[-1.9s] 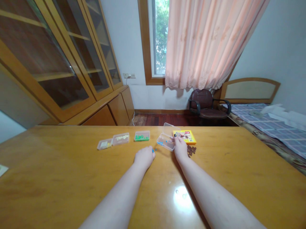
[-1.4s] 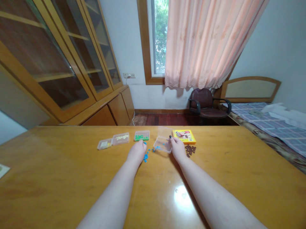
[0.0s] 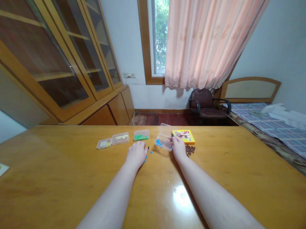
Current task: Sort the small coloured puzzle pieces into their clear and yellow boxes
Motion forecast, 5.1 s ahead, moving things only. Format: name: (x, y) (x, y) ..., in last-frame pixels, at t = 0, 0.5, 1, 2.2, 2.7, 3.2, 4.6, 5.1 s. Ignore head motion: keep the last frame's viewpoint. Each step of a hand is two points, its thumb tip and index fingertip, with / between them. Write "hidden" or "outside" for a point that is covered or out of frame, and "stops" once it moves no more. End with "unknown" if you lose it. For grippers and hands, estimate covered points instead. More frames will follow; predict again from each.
clear plastic box with hinged lid: (164, 142) (164, 142) (164, 142) (162, 146) (163, 145) (163, 145) (161, 148) (163, 143)
small blue puzzle pieces: (149, 154) (150, 153) (155, 151) stops
left hand: (147, 148)/(144, 149) (149, 154)/(146, 155) (157, 154)/(152, 144) (151, 151)/(150, 150) (151, 150)/(151, 150) (151, 150)/(154, 148) (151, 145)/(152, 138) (152, 150)/(153, 150)
right hand: (172, 136)/(169, 140) (172, 136)/(169, 140) (173, 136)/(169, 139) (169, 139)/(168, 143) (170, 140)/(168, 142) (170, 139)/(168, 142) (167, 140)/(165, 144) (172, 138)/(169, 140)

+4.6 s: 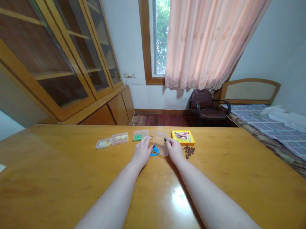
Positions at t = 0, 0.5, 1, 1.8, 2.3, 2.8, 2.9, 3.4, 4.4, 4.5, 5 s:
small blue puzzle pieces: (154, 151) (155, 151) (155, 151) (156, 150) (158, 145) (158, 146) stops
left hand: (151, 146)/(152, 139) (152, 151)/(152, 151) (150, 150)/(149, 150) (150, 151)/(143, 144) (157, 155)/(161, 153) (154, 152)/(155, 153) (153, 152)/(155, 153) (151, 149)/(153, 150) (155, 153)/(149, 152) (154, 153)/(150, 152) (149, 147)/(148, 151)
right hand: (167, 140)/(165, 145) (172, 138)/(169, 141) (171, 139)/(168, 142) (171, 138)/(168, 142) (172, 137)/(169, 140) (171, 138)/(168, 141) stops

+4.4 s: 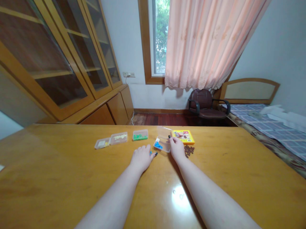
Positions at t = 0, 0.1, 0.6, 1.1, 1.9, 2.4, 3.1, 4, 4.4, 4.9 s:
left hand: (154, 152)/(149, 151) (154, 152)/(150, 152) (148, 147)/(147, 150) (148, 145)/(148, 143) (152, 152)/(145, 154) (157, 152)/(151, 150) (147, 145)/(147, 149) (152, 148)/(151, 149) (149, 142)/(150, 144) (150, 153)/(146, 153)

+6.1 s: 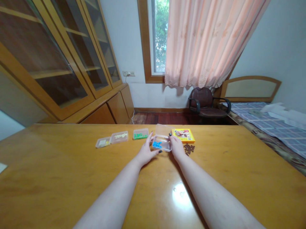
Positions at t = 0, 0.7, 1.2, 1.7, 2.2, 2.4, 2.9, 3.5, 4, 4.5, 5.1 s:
clear plastic box with hinged lid: (162, 143) (159, 141) (158, 141) (158, 141) (159, 141) (159, 141) (158, 137) (155, 132) stops
small blue puzzle pieces: (157, 145) (155, 144) (155, 144) (156, 144) (157, 143) (156, 143) (153, 139) (152, 134) stops
yellow hinged puzzle box: (183, 135) (183, 135) (183, 135) (183, 135) (183, 135) (183, 135) (183, 135) (181, 136) (179, 135) (166, 153) (179, 163)
left hand: (160, 150)/(152, 133) (157, 147)/(152, 135) (153, 139)/(151, 134) (155, 141)/(151, 133) (150, 141)/(147, 133) (149, 142)/(144, 135) (149, 141)/(142, 135) (149, 140)/(141, 134) (149, 140)/(140, 134) (166, 158)/(157, 137) (157, 153)/(159, 149)
right hand: (170, 135)/(166, 139) (170, 134)/(163, 133) (163, 141)/(163, 134) (162, 140)/(164, 132) (162, 145)/(161, 137) (162, 145)/(162, 138) (153, 151)/(155, 139) (176, 140)/(177, 126) (180, 143)/(179, 129) (167, 158)/(169, 140) (199, 155)/(190, 156)

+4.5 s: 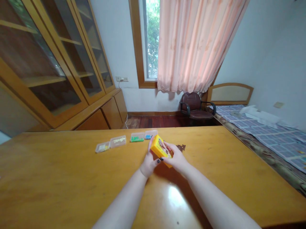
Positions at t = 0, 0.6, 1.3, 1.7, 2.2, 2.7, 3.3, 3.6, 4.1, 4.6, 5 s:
yellow hinged puzzle box: (162, 151) (173, 159) (210, 155) (209, 155) (175, 144) (171, 141) stops
small brown puzzle pieces: (182, 148) (181, 150) (180, 152) (176, 159) (148, 154) (147, 154) (150, 153) (150, 154) (147, 157) (150, 155) (150, 154)
left hand: (162, 156)/(153, 139) (154, 153)/(156, 149) (191, 154)/(188, 143) (185, 161)/(185, 151) (153, 150)/(155, 145) (145, 144)/(146, 142) (152, 150)/(151, 150) (150, 145)/(151, 145) (152, 150)/(144, 143) (148, 148)/(151, 145) (149, 149)/(150, 150)
right hand: (162, 156)/(164, 141) (188, 152)/(182, 153) (220, 158)/(220, 156) (219, 158)/(219, 156) (181, 139)/(180, 137) (177, 137)/(177, 136) (174, 138)/(175, 137) (173, 138)/(173, 137) (174, 138)/(174, 137) stops

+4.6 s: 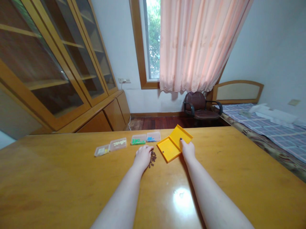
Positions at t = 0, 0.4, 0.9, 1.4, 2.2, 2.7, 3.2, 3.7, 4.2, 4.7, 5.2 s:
left hand: (150, 151)/(154, 148) (152, 152)/(153, 153) (151, 149)/(153, 149) (157, 150)/(159, 150) (153, 152)/(153, 154) (155, 155)/(155, 154) (155, 154)/(154, 152) (154, 154)/(154, 153) (154, 154)/(152, 152) (153, 155)/(151, 152) (153, 155)/(152, 155)

